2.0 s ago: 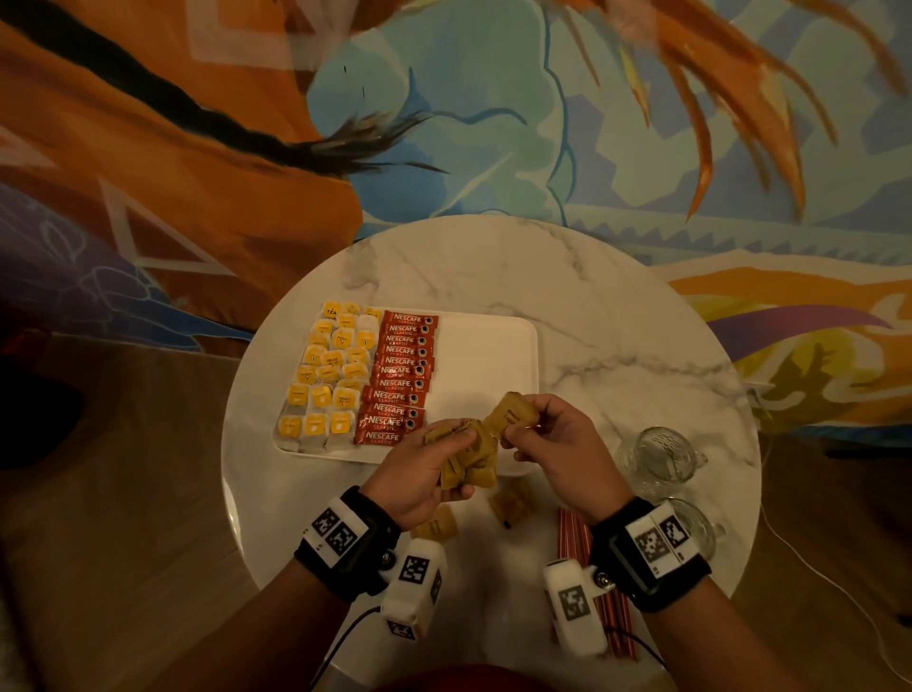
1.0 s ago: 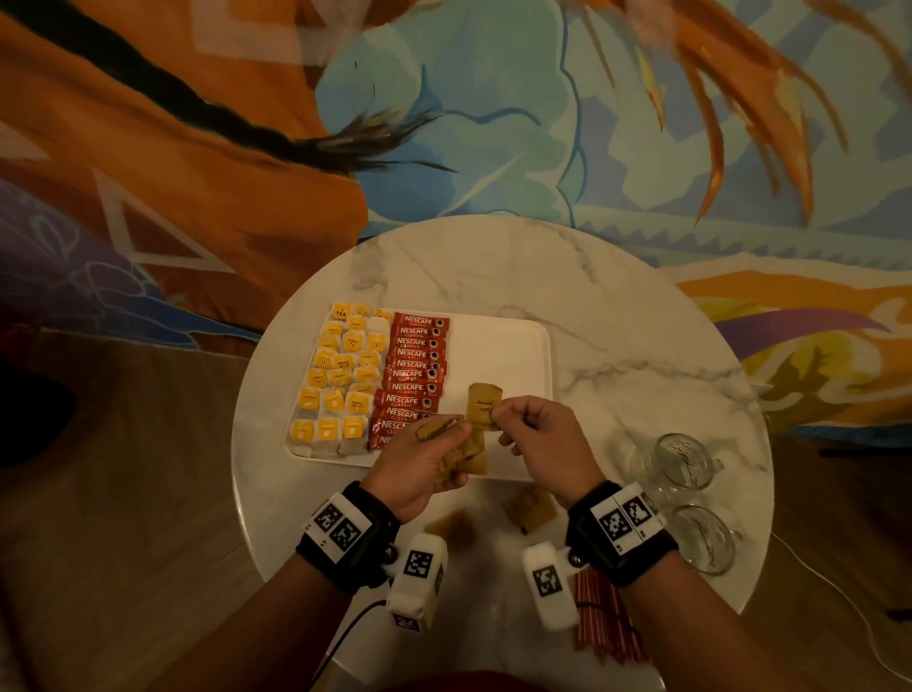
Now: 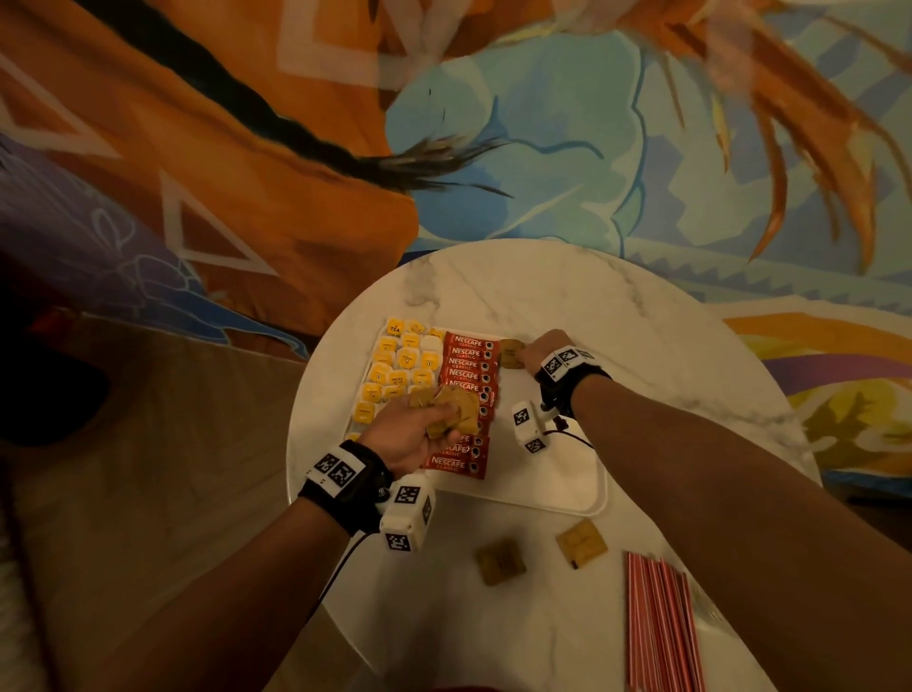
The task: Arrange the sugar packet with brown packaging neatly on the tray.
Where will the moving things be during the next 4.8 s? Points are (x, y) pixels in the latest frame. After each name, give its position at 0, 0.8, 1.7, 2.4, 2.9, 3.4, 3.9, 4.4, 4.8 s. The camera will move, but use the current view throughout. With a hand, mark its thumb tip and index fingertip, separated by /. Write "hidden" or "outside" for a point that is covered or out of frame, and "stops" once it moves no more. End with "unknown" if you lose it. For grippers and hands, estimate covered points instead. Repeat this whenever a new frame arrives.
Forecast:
stack of brown sugar packets: (453, 410) (476, 409) (480, 392) (487, 369) (472, 366) (470, 395) (466, 398) (468, 406) (472, 415)
brown sugar packet: hidden (492, 389) (523, 326) (538, 355) stops
brown sugar packet: hidden hidden hidden hidden (501, 357) (521, 376) (510, 378) (508, 370) (508, 370)
left hand: (457, 406)/(461, 394) (473, 379)/(481, 386) (485, 373)/(487, 373) (490, 375)/(489, 369) (490, 371)/(489, 360) (491, 393)/(492, 381) (473, 394)/(485, 387) (485, 405)/(491, 403) (488, 407)/(495, 406)
right hand: (520, 357)/(532, 357) (499, 387)/(496, 394) (530, 336)/(529, 346) (550, 350)/(558, 364) (520, 357)/(513, 370) (534, 373)/(530, 384) (517, 375)/(515, 380) (499, 373)/(495, 391) (512, 390)/(507, 400)

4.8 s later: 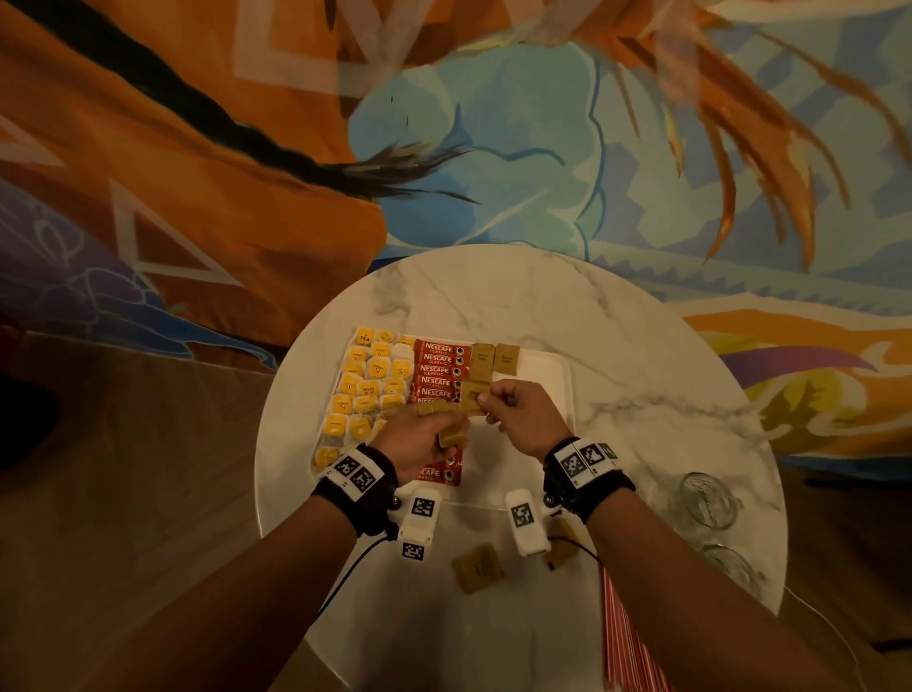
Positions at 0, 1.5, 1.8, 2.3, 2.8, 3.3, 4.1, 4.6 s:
brown sugar packet: (475, 397) (502, 380) stops
brown sugar packet: hidden (459, 413) (475, 400) stops
brown sugar packet: hidden hidden hidden hidden (460, 417) (490, 405) (502, 404) (502, 404)
left hand: (460, 414)/(467, 412) (451, 418)/(456, 408) (433, 414)/(446, 406) (436, 421)/(444, 414) (451, 426)/(460, 421) (446, 441)/(451, 415) (460, 437)/(458, 431) (457, 450)/(449, 440)
right hand: (484, 395)/(479, 405) (472, 415)/(470, 426) (489, 398)/(484, 411) (488, 402)/(485, 411) (476, 413)/(472, 430) (502, 405)/(497, 417) (476, 415)/(471, 422) (473, 455)/(470, 460)

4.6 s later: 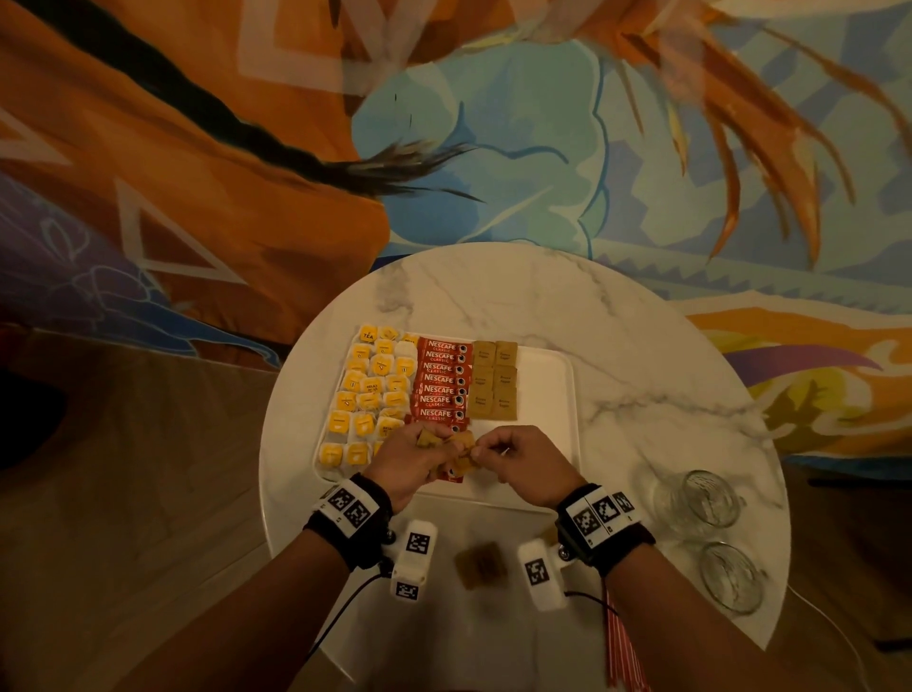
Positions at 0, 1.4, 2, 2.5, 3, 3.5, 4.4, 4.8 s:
brown sugar packet: (462, 447) (475, 424) stops
brown sugar packet: hidden (459, 448) (501, 426) stops
brown sugar packet: (563, 543) (563, 543) (563, 543) (563, 543) (560, 552) (543, 562) (481, 474) (473, 468)
brown sugar packet: (480, 565) (480, 565) (480, 565) (480, 565) (486, 570) (493, 561) (446, 488) (456, 484)
left hand: (460, 447)/(452, 437) (457, 455)/(462, 436) (457, 460)/(460, 447) (487, 502)/(486, 485) (494, 574)/(495, 534) (493, 559)/(489, 557) (471, 480)/(477, 479) (465, 477)/(472, 479)
right hand: (476, 452)/(473, 457) (474, 451)/(471, 456) (511, 428)/(515, 446) (515, 451)/(521, 455) (553, 534)/(539, 521) (536, 546)/(532, 546) (500, 473)/(494, 453) (483, 472)/(482, 488)

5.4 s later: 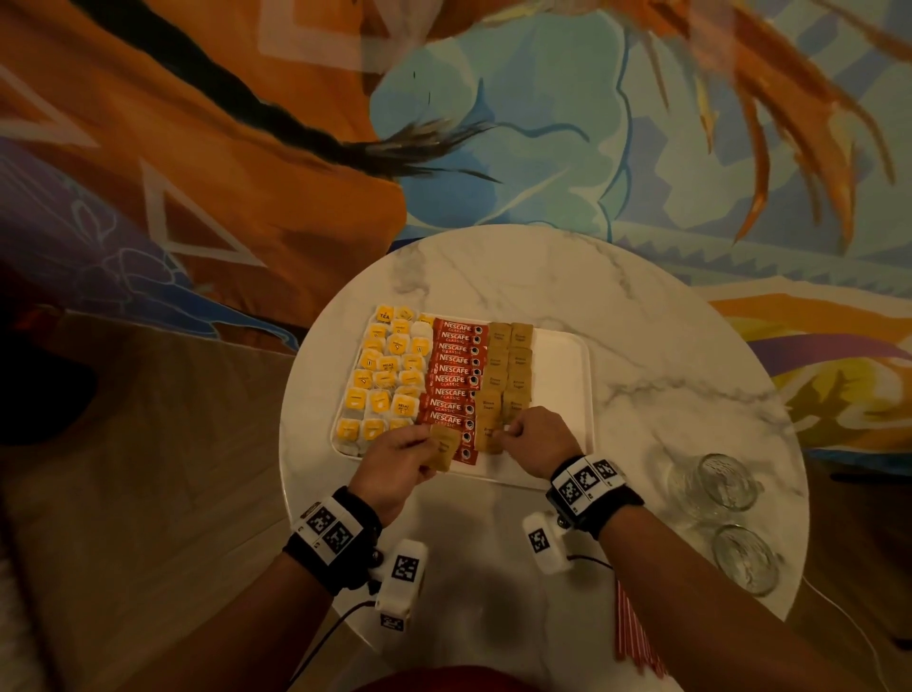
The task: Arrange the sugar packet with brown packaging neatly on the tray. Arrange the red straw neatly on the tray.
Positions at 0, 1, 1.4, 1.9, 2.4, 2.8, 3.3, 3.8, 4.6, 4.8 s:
brown sugar packet: (443, 447) (516, 437) stops
bundle of red straws: (635, 613) (635, 613) (635, 613) (635, 613) (635, 613) (635, 613) (583, 540) (559, 523) (557, 495) (557, 478)
bundle of red straws: (670, 632) (670, 632) (670, 632) (670, 632) (670, 632) (670, 632) (596, 563) (553, 551) (528, 540) (528, 540)
left hand: (435, 442)/(450, 435) (478, 430)/(489, 420) (485, 425)/(492, 404) (495, 420)/(502, 399) (578, 525)/(589, 496) (601, 578)/(588, 571) (599, 593)/(586, 548) (556, 538)/(554, 520) (556, 507)/(546, 499) (562, 499)/(542, 499)
right hand: (496, 433)/(508, 448) (522, 430)/(534, 450) (523, 416)/(533, 399) (533, 419)/(544, 405) (648, 521)/(657, 542) (678, 571)/(678, 586) (609, 536)/(598, 541) (580, 533)/(566, 499) (563, 493)/(553, 486) (562, 483)/(548, 466)

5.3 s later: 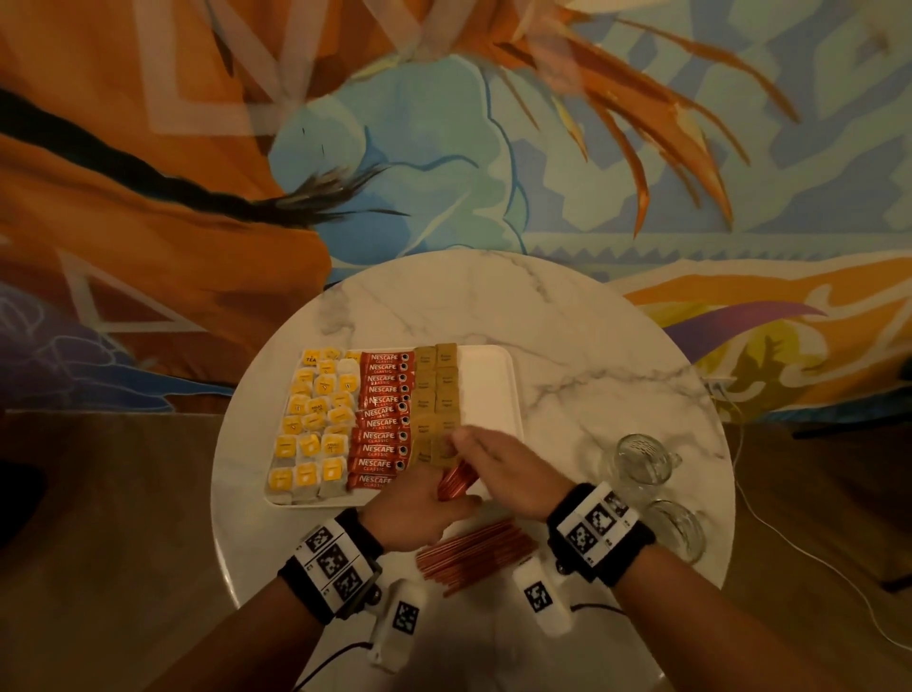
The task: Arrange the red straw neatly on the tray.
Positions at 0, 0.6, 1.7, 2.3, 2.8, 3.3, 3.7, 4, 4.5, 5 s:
bundle of red straws: (457, 479) (443, 477) (448, 421) (476, 373) (466, 383) (462, 363) (471, 382) stops
left hand: (478, 501)/(461, 511) (456, 495)/(451, 504) (463, 461)/(454, 480) (474, 519)/(460, 494) (465, 575)/(462, 525) (451, 558)/(452, 536) (439, 556)/(438, 550) (441, 554)/(440, 554) (451, 541)/(449, 544) (446, 545)/(440, 549)
right hand: (457, 429)/(440, 453) (450, 433)/(461, 455) (438, 403)/(441, 431) (462, 352)/(484, 366) (449, 365)/(471, 366) (442, 426)/(454, 422) (470, 547)/(474, 533) (475, 555)/(484, 545) (461, 542)/(475, 539) (450, 553)/(471, 542)

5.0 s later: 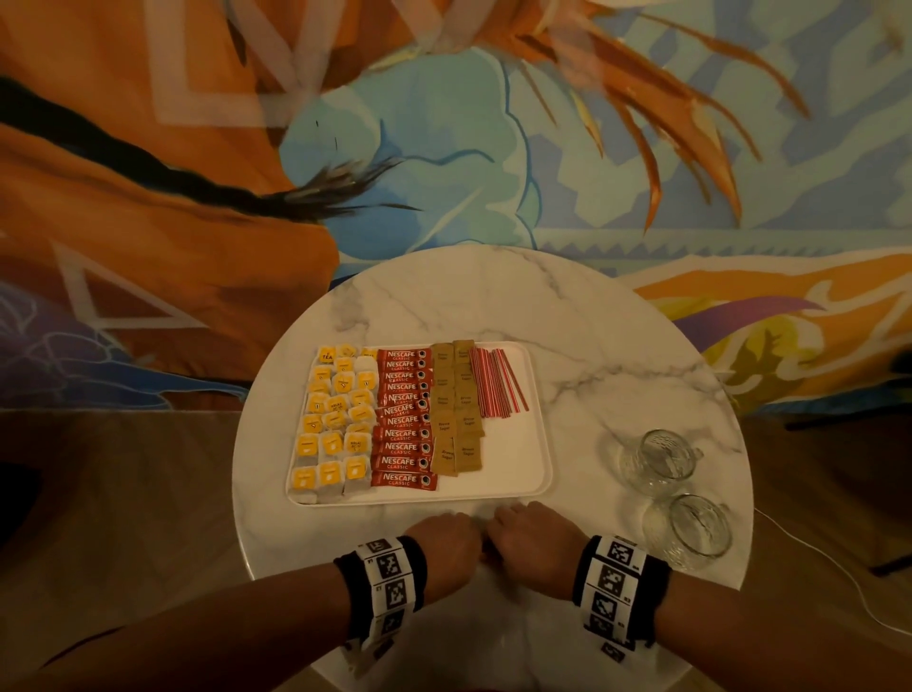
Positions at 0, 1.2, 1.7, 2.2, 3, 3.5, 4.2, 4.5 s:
bundle of red straws: (486, 546) (473, 471) (456, 481) (456, 472) (486, 406) (508, 358) (515, 383) (516, 380)
left hand: (475, 541)/(468, 545) (468, 493)/(450, 502) (473, 496)/(470, 495) (445, 434)/(469, 462) (500, 437)/(501, 457) (481, 374)/(481, 387) (494, 397)/(493, 368) (498, 398)/(489, 373)
right hand: (482, 549)/(498, 537) (502, 395)/(475, 423) (458, 455)/(474, 485) (464, 440)/(476, 465) (474, 396)/(494, 425) (493, 346)/(523, 357) (512, 370)/(511, 373) (519, 370)/(520, 374)

